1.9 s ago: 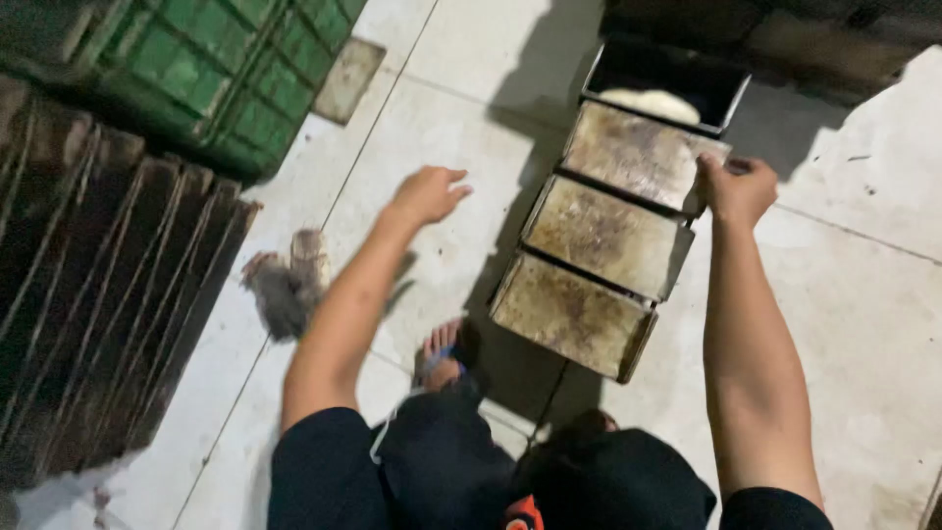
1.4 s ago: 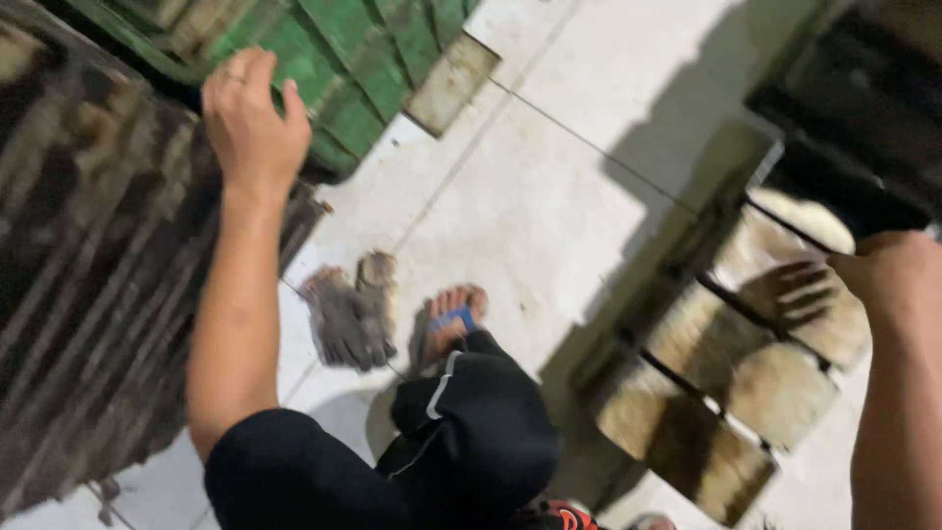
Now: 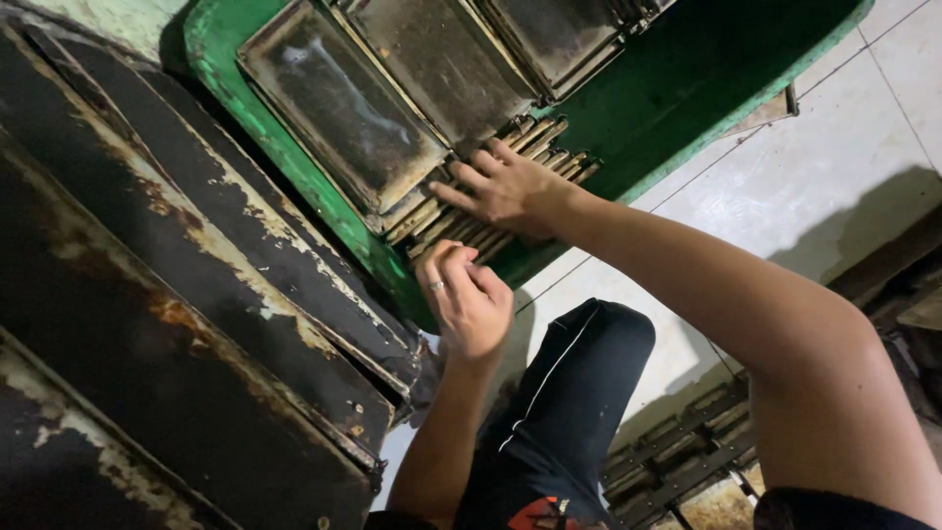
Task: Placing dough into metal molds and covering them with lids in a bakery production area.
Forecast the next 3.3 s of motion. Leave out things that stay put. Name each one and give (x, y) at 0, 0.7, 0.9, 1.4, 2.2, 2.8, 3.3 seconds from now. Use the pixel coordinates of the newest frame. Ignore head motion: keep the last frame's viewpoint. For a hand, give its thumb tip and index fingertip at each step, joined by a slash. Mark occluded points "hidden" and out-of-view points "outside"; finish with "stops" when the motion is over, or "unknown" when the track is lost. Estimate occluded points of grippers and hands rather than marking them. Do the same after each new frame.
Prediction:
stack of metal lids: (478, 199) (485, 192) (497, 190) (545, 146) (533, 153) (556, 133) (567, 122)
stack of metal lids: (537, 191) (534, 206) (543, 207) (575, 167) (575, 169) (626, 126) (607, 146)
left hand: (460, 260)/(476, 251) (461, 269)/(472, 262) (467, 271)/(478, 266) (468, 274)/(470, 260) (461, 273)/(468, 266) (521, 209)/(512, 181) (533, 162)/(505, 164)
right hand: (485, 197)/(438, 182) (500, 194)/(445, 179) (550, 225)/(464, 173) (595, 171)/(541, 121) (509, 172)/(500, 162) (576, 175)/(544, 111) (638, 139)/(652, 114)

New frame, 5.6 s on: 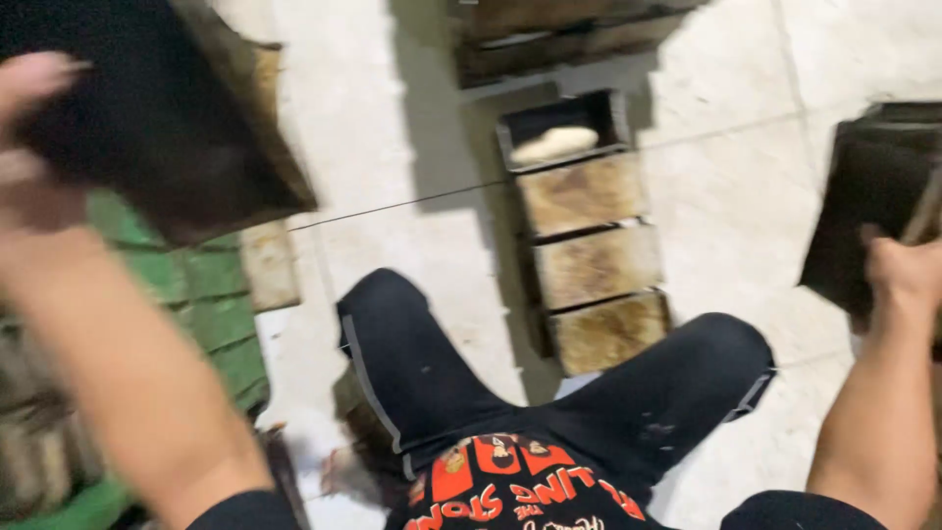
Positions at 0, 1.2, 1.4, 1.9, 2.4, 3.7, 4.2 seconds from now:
strip of four loaf molds with dough: hidden outside outside outside outside (593, 157) (636, 153)
stack of metal lids: (162, 118) (721, 211) stops
stack of metal lids: (876, 199) (819, 251) (821, 209) (852, 209) stops
stained metal lid: hidden hidden hidden hidden (827, 120) (723, 202) (858, 61)
left hand: (56, 139)/(71, 82) outside outside outside (622, 157)/(616, 162) (657, 282)/(645, 282) (693, 72)/(694, 71)
right hand: (872, 233)/(919, 204) (791, 226)/(820, 211) (775, 229)/(792, 214) (701, 77)/(700, 63) outside/(627, 1) (753, 179)/(752, 172) (847, 157)/(796, 114)

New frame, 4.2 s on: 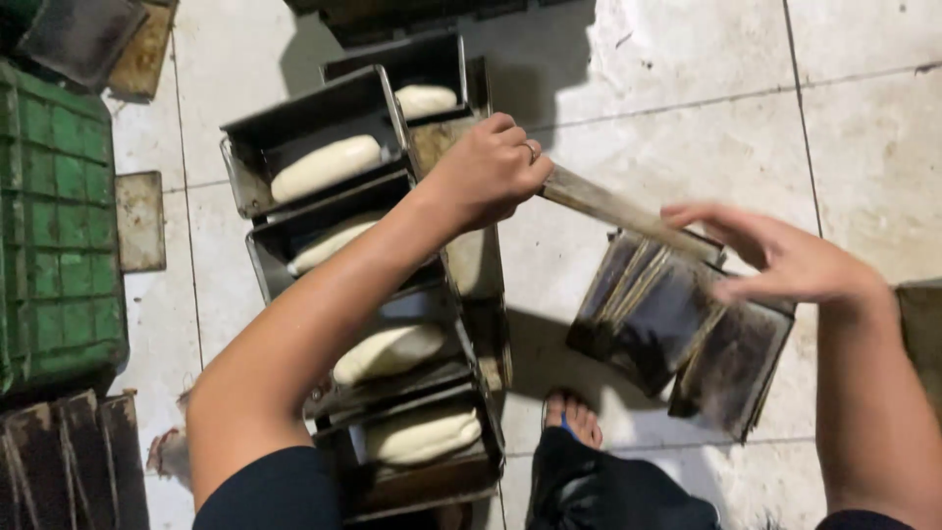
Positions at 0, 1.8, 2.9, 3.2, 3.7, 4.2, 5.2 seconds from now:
strip of four loaf molds with dough: (361, 287) (361, 287) (387, 265) (374, 266) (371, 270) (375, 249) (391, 205)
stained metal lid: (618, 211) (507, 87) (394, 46) (394, 46) (394, 46) hidden hidden
left hand: (525, 166)/(522, 168) (391, 17)/(357, 19) (302, 87)/(305, 84) (342, 87)/(346, 55) (293, 277)/(281, 291) (306, 305)/(291, 311) (351, 327)/(366, 319)
right hand: (710, 299)/(666, 226) (578, 78)/(599, 35) (466, 78)/(464, 64) (512, 230)/(512, 208) (422, 243)/(450, 249) (430, 165)/(453, 153) (511, 308)/(507, 297)

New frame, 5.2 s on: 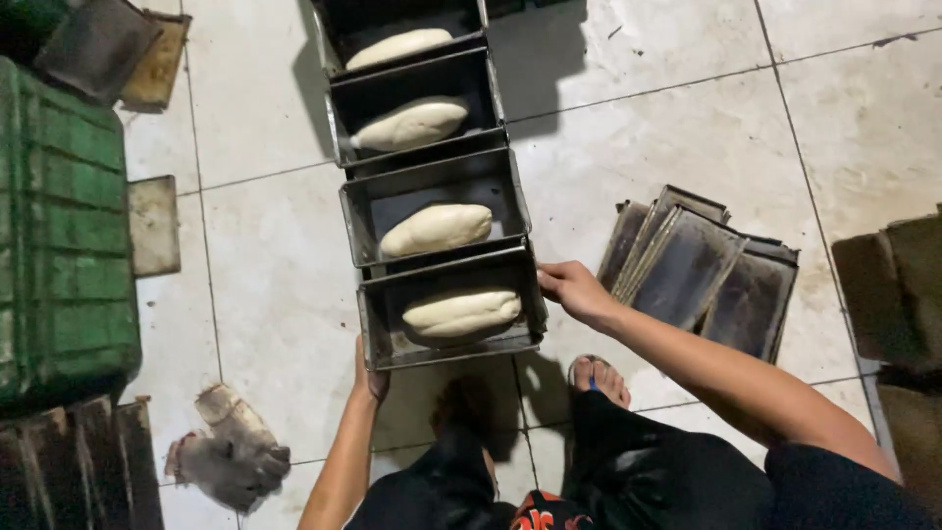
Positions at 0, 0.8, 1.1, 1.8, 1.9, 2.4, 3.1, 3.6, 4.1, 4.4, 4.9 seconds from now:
strip of four loaf molds with dough: (427, 165) (420, 179) (421, 174) (469, 172) (510, 180) (510, 180) (510, 180) (476, 225) (470, 238) (472, 242) (463, 246)
rusty golden metal lid: (689, 268) (694, 255) (693, 249) (723, 253) (743, 257) (755, 231) (721, 293) (691, 317) (692, 310) (682, 311) (634, 302)
left hand: (371, 308)/(384, 302) (390, 313)/(385, 290) (459, 314)/(454, 285) (510, 310)/(494, 283) (497, 319)/(485, 291) (500, 325)/(487, 298) (552, 367)/(522, 260) (540, 363)/(523, 273) (547, 364)/(526, 277) (549, 367)/(526, 280) (553, 362)/(507, 275)
right hand: (531, 278)/(524, 271) (657, 269)/(665, 276) (703, 290)/(708, 297) (686, 285)/(691, 284) (727, 270)/(736, 270) (791, 248)/(787, 257) (719, 342)/(650, 329) (671, 378)/(631, 258) (672, 377)/(615, 260) (665, 382)/(603, 266) (611, 377)/(551, 276)

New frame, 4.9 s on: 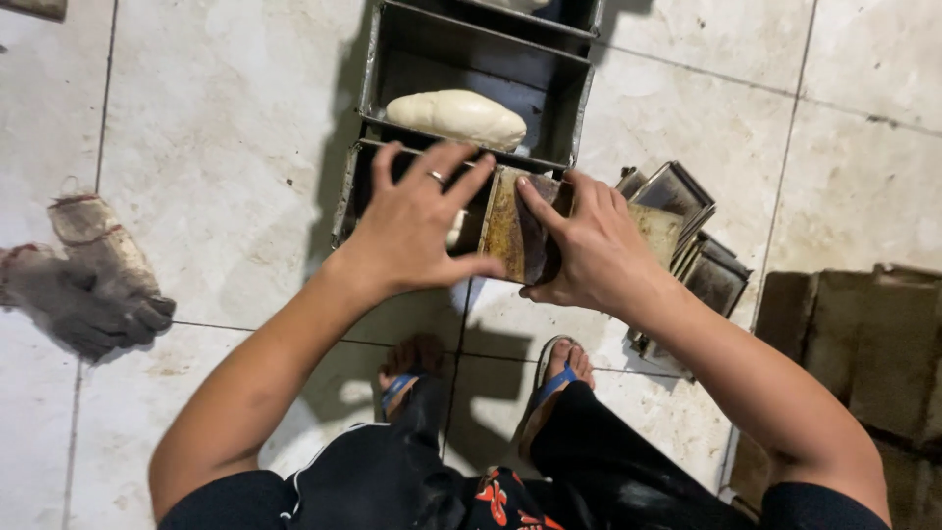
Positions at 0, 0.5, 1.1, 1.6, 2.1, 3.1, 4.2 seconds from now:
strip of four loaf molds with dough: (474, 88) (513, 62) (511, 28) outside outside outside outside
rusty golden metal lid: (581, 236) (570, 235) (432, 198) (447, 182) stops
stained golden metal lid: (670, 196) (670, 196) (677, 217) (684, 74) (609, 126) (649, 121) (661, 128)
left hand: (491, 265)/(481, 157) (381, 194)/(354, 182) (357, 195)/(337, 182) (564, 139)/(537, 66) (533, 160)/(565, 73) (575, 91)/(551, 16) (539, 155)/(572, 22)
right hand: (532, 299)/(519, 180) (729, 181)/(742, 147) (617, 218)/(626, 230) (658, 143)/(648, 145) (629, 181)/(603, 55) (635, 192)/(642, 68) (640, 193)/(626, 84)

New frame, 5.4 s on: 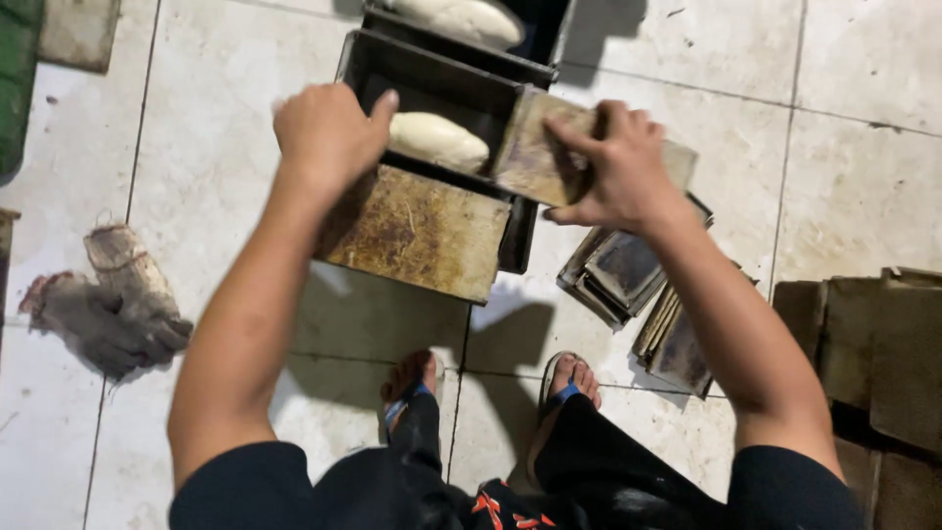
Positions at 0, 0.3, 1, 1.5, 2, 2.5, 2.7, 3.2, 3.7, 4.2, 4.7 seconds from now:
strip of four loaf molds with dough: (449, 66) (432, 71) (469, 73) (467, 61) (462, 57) (462, 57) (462, 57) (451, 76) (459, 83) (465, 87) (478, 86)
stained golden metal lid: (593, 159) (573, 169) (463, 135) (474, 141) stops
mottled silvery metal lid: (636, 262) (636, 262) (652, 239) (684, 220) (731, 103) (563, 139) (561, 156) (622, 84) (587, 78) (554, 50) (554, 50)
left hand: (385, 95)/(342, 143) (336, 91)/(337, 126) (362, 135)/(347, 144) (360, 137)/(341, 141) (432, 97)/(404, 77) (489, 167)/(485, 130) (476, 176)/(490, 138) (543, 32)/outside (519, 56)/outside (424, 1)/(376, 9) (448, 36)/outside
right hand: (543, 223)/(541, 127) (731, 134)/(722, 107) (593, 246)/(608, 252) (678, 230)/(688, 235) (660, 182)/(664, 137) (582, 226)/(597, 126) (583, 224)/(575, 95) (628, 157)/(625, 36) (589, 158)/(596, 32) (615, 222)/(629, 237) (611, 267)/(617, 276)

